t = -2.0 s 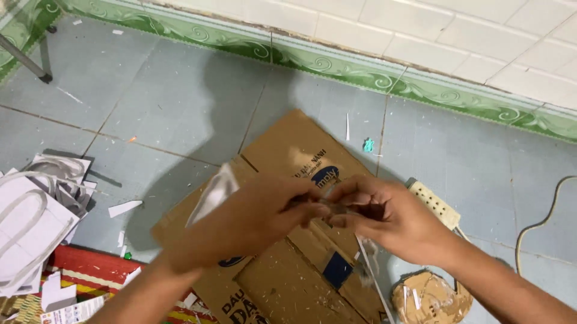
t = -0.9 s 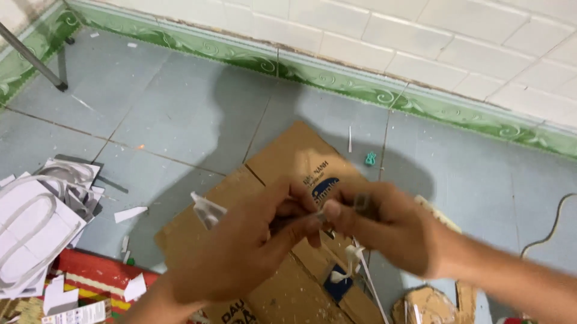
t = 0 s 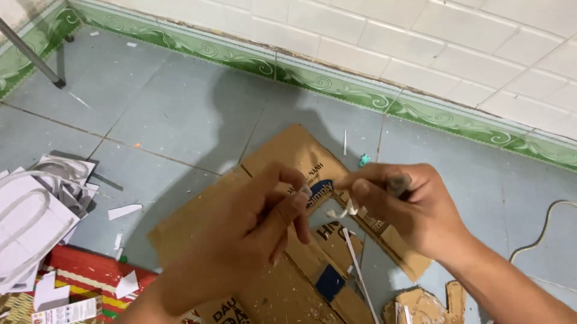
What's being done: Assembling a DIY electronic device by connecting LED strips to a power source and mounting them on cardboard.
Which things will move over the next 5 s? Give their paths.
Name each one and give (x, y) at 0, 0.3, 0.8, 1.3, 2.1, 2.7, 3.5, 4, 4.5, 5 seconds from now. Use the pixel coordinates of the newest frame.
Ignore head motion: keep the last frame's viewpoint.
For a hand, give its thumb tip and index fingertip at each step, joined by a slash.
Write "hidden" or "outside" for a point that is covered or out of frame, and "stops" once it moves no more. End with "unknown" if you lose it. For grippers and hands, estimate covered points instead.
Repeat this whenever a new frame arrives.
white board with curved LED strip: (304, 193) (308, 220) (296, 233) (318, 246) (314, 245) (309, 249) (310, 242) (333, 190) (339, 167) (341, 137)
knotted white power cord with gray connector: (352, 206) (354, 229) (420, 221) (421, 233) (428, 255) (438, 262) (349, 238) (363, 197) (371, 182) (361, 195)
small two-pin connector: hidden hidden (355, 240) (348, 243) (352, 264) (355, 270) (354, 184) (353, 142) (372, 122) hidden
left hand: (300, 204)/(308, 199) (303, 212)/(314, 201) (322, 244)/(334, 245) (330, 264)/(335, 241) (335, 276)/(339, 266) (335, 275)/(342, 266) (328, 215)/(340, 214) (345, 150)/(352, 133) (344, 115)/(353, 102) (339, 99)/(353, 121)
right hand: (358, 193)/(342, 195) (370, 206)/(345, 192) (363, 248)/(371, 239) (359, 255)/(358, 245) (360, 280)/(366, 262) (365, 286)/(372, 268) (361, 215)/(369, 216) (353, 152)/(355, 146) (363, 128)/(371, 121) (352, 159)/(349, 157)

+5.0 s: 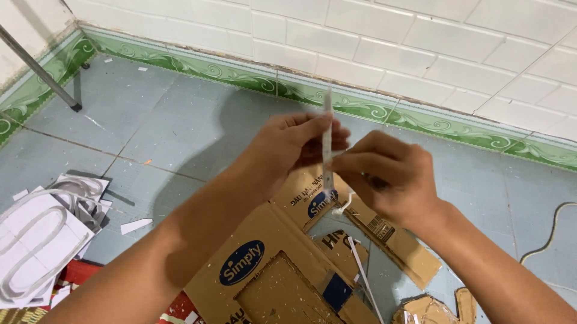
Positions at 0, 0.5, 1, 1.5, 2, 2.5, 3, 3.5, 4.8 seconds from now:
white board with curved LED strip: (327, 148) (381, 76) (443, 121) (340, 129) (286, 114) (231, 152) (261, 150) (249, 187) (252, 174)
knotted white power cord with gray connector: (347, 202) (335, 209) (348, 211) (351, 226) (378, 212) (378, 210) (378, 211) (386, 220) (392, 216)
small two-pin connector: hidden hidden hidden hidden (384, 177) (387, 169) (385, 168) (424, 168) (390, 177)
left hand: (323, 114)/(338, 133) (327, 180)/(332, 172) (335, 165)/(353, 178) (337, 119)/(351, 87) (333, 135)/(337, 107) (358, 155)/(357, 134) (360, 163)/(355, 149) (349, 151)/(354, 155) (356, 156)/(348, 167)
right hand: (338, 169)/(335, 167) (370, 157)/(360, 145) (375, 168)/(364, 160) (371, 187)/(366, 184) (394, 187)/(389, 172) (405, 182)/(396, 162) (399, 179)/(396, 165) (428, 180)/(428, 164) (396, 190)/(409, 182)

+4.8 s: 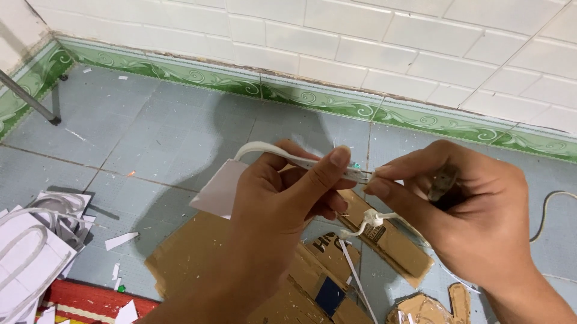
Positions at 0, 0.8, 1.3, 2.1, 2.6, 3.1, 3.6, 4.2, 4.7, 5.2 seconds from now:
white board with curved LED strip: (225, 183) (231, 177) (226, 191) (234, 181) (237, 167) (221, 137) (191, 143) (177, 145) (167, 136) (154, 129)
knotted white power cord with gray connector: (374, 218) (368, 210) (365, 216) (361, 216) (365, 208) (372, 209) (368, 207) (368, 208) (361, 212) (355, 216)
small two-pin connector: (371, 178) (357, 165) (354, 169) (373, 146) (372, 152) (362, 159) (358, 163) stops
left hand: (333, 159)/(327, 171) (332, 155)/(321, 163) (329, 160)/(318, 166) (336, 171)/(327, 167) (337, 169)/(354, 161) (355, 180)/(357, 152) (353, 177)/(347, 163) (357, 177)/(353, 162) (354, 176)/(355, 165) (354, 175)/(358, 163)
right hand: (377, 191)/(389, 182) (367, 173)/(374, 167) (362, 178)/(364, 167) (388, 156)/(381, 151) (385, 156)/(378, 147) (373, 162)/(370, 156) (369, 168)/(368, 160) (367, 170)/(367, 163) stops

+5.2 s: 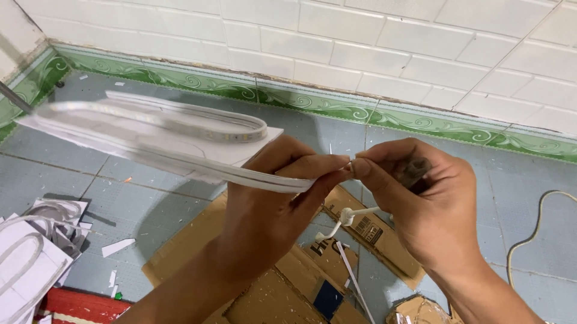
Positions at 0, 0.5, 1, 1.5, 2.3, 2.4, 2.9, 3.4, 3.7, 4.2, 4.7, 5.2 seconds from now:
white board with curved LED strip: (149, 133) (152, 132) (205, 146) (256, 146) (233, 164) (229, 167) (226, 164) (231, 166) (225, 171) (230, 173) (225, 177) (231, 177)
knotted white power cord with gray connector: (349, 216) (350, 216) (361, 208) (358, 208) (361, 208) (361, 208) (364, 205) (366, 207) (363, 211) (366, 215) (354, 212) (354, 221)
left hand: (345, 176)/(349, 164) (349, 175)/(348, 166) (326, 169)/(325, 141) (321, 155)/(328, 132) (330, 151)/(333, 139) (328, 150)/(333, 138) (331, 151)/(334, 139) (330, 151)/(335, 142) (335, 154)/(339, 145) (337, 155)/(341, 147) (332, 158)/(334, 144) (325, 165)/(330, 155)
right hand: (359, 171)/(359, 168) (361, 169)/(362, 164) (365, 168)/(364, 153) (364, 168)/(360, 159) (363, 166)/(361, 160) (363, 165)/(362, 159) (363, 167)/(362, 160) (362, 169)/(359, 162) (366, 167)/(365, 162) (365, 170)/(365, 164) (359, 173)/(358, 164) (358, 179)/(355, 174)

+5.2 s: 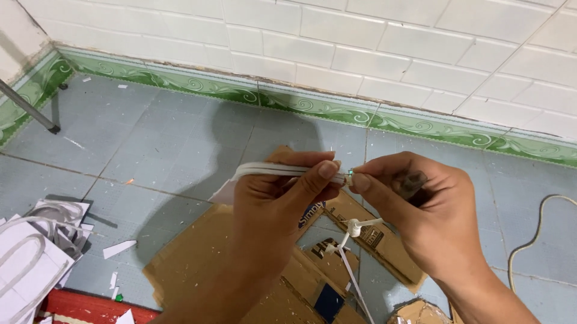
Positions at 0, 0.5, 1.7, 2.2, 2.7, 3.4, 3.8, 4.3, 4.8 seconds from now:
white board with curved LED strip: (234, 183) (230, 183) (253, 159) (200, 127) (170, 128) (210, 151) (287, 203) (275, 216) (308, 204)
knotted white power cord with gray connector: (355, 227) (352, 230) (346, 243) (358, 231) (355, 240) (357, 237) (348, 237) (384, 228) (339, 259)
left hand: (327, 172)/(332, 161) (323, 172)/(329, 163) (321, 180)/(332, 156) (328, 190)/(335, 157) (327, 190)/(335, 155) (329, 185)/(330, 145) (279, 165)/(309, 175) (310, 183)/(329, 251) (323, 197)/(328, 164)
right hand: (359, 185)/(357, 180) (356, 186)/(352, 182) (365, 190)/(363, 181) (363, 188)/(359, 178) (366, 186)/(359, 176) (367, 184)/(362, 180) (353, 202)/(344, 196) (335, 223)/(327, 217) (360, 184)/(351, 177)

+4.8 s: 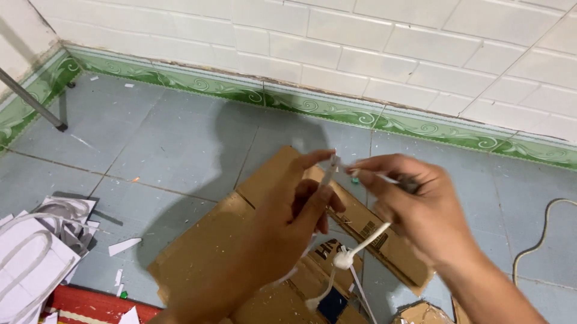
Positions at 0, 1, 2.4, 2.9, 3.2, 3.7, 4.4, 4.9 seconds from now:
white board with curved LED strip: (316, 202) (242, 203) (239, 195) (244, 198) (242, 192) (239, 195) (236, 197) (238, 189)
knotted white power cord with gray connector: (345, 258) (364, 231) (363, 234) (359, 235) (364, 234) (362, 234) (356, 229) (354, 243)
small two-pin connector: (350, 171) (360, 187) (355, 183) (354, 186) (354, 187) (354, 188) (349, 190) (346, 196)
left hand: (330, 196)/(336, 163) (337, 198)/(344, 193) (340, 193)/(344, 183) (340, 192)/(348, 186) (340, 195)/(348, 190) (340, 198)/(352, 196) (339, 202)/(347, 202) (339, 208)/(346, 209)
right hand: (367, 184)/(358, 176) (376, 194)/(367, 184) (370, 189)/(364, 183) (368, 190)/(360, 181) (368, 192)/(361, 184) (366, 191)/(362, 187) (360, 195)/(356, 187) (357, 203)/(351, 199)

